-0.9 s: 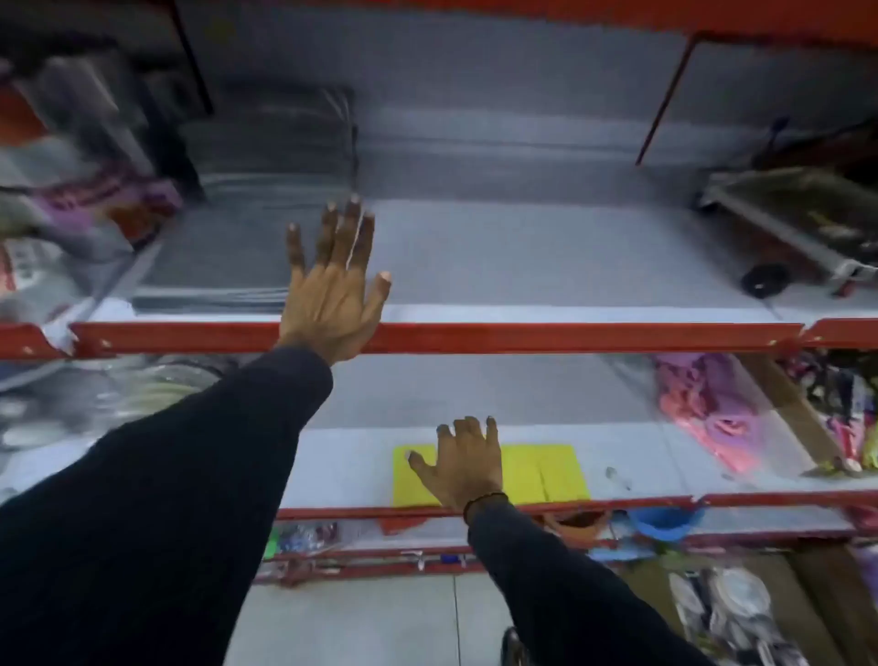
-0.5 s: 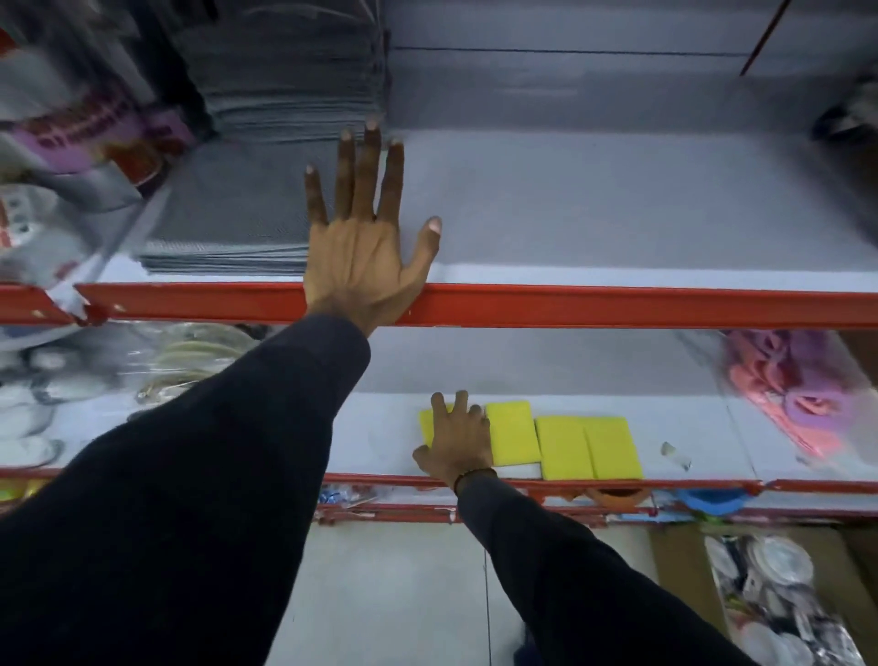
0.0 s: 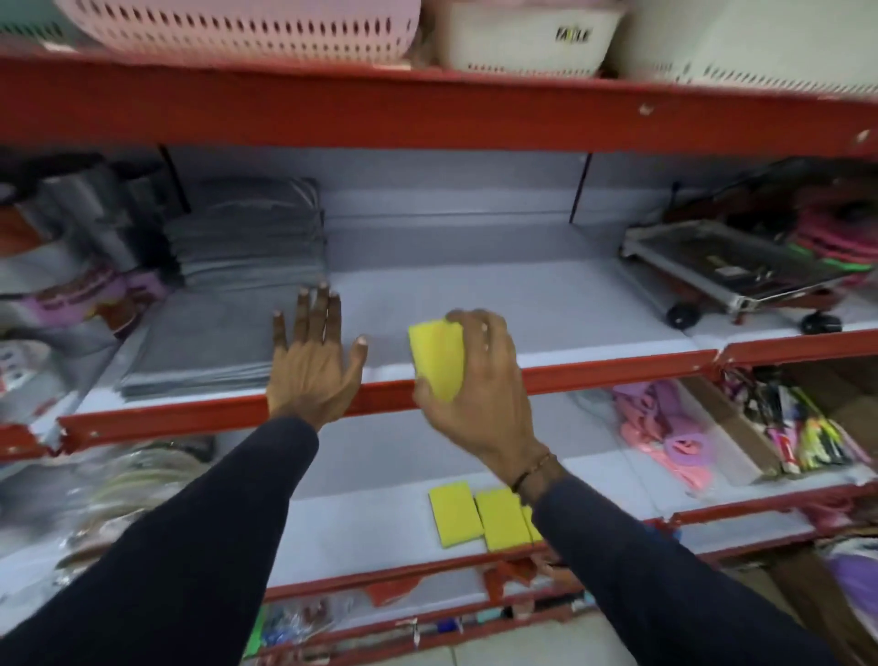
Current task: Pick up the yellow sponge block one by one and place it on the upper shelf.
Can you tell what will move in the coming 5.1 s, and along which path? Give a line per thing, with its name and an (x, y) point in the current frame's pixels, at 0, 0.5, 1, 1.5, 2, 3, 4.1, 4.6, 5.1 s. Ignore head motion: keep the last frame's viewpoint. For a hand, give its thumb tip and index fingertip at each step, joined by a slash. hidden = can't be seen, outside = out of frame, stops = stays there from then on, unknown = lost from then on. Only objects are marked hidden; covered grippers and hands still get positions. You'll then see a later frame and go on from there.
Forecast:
yellow sponge block: (456, 512) (456, 512) (405, 514) (381, 534) (433, 458) (504, 343) stops
yellow sponge block: (503, 518) (503, 518) (503, 518) (503, 518) (503, 518) (496, 511) (548, 334) (563, 339) (563, 339)
yellow sponge block: (532, 522) (532, 522) (532, 522) (532, 522) (532, 522) (532, 522) (532, 522) (532, 522) (530, 481)
right hand: (424, 379)/(453, 317) (467, 372)/(492, 361) (406, 548)/(407, 512) (403, 547)/(397, 515) (458, 460)/(452, 432) (489, 499)/(504, 482) (541, 337)/(558, 331) (540, 473)/(561, 463) (532, 511)/(538, 470)

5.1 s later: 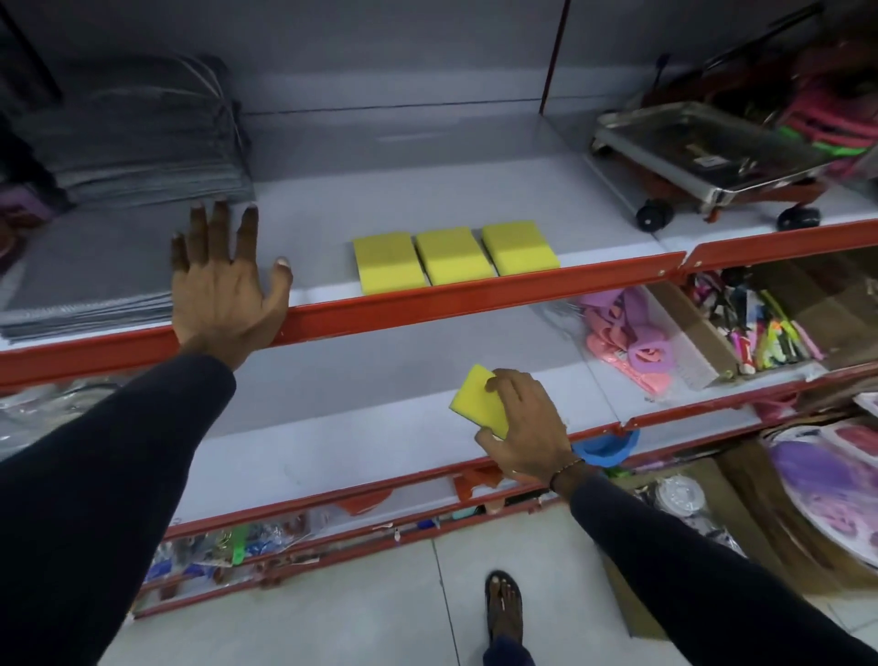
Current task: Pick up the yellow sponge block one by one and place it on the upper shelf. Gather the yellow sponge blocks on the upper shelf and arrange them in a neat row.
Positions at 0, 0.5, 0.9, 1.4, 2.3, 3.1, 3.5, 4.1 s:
yellow sponge block: (388, 262) (388, 262) (388, 262) (400, 263) (394, 271) (432, 287) stops
yellow sponge block: (453, 255) (453, 255) (453, 255) (457, 257) (468, 268) stops
yellow sponge block: (483, 400) (587, 221) (576, 240) (596, 242) (596, 242) (578, 242) (559, 250) (594, 261)
left hand: (281, 261)/(241, 205) (282, 264)/(246, 212) (281, 263)/(247, 209) (422, 300)/(396, 248) (415, 340)/(396, 277) (423, 366)/(392, 283) (434, 364)/(403, 274) (437, 340)/(403, 243)
right hand: (485, 428)/(491, 389) (569, 239)/(602, 223) (581, 237)/(597, 243) (499, 246)/(458, 230) (525, 257)/(499, 244) (550, 261)/(574, 226) (498, 288)/(540, 245) (491, 318)/(519, 219)

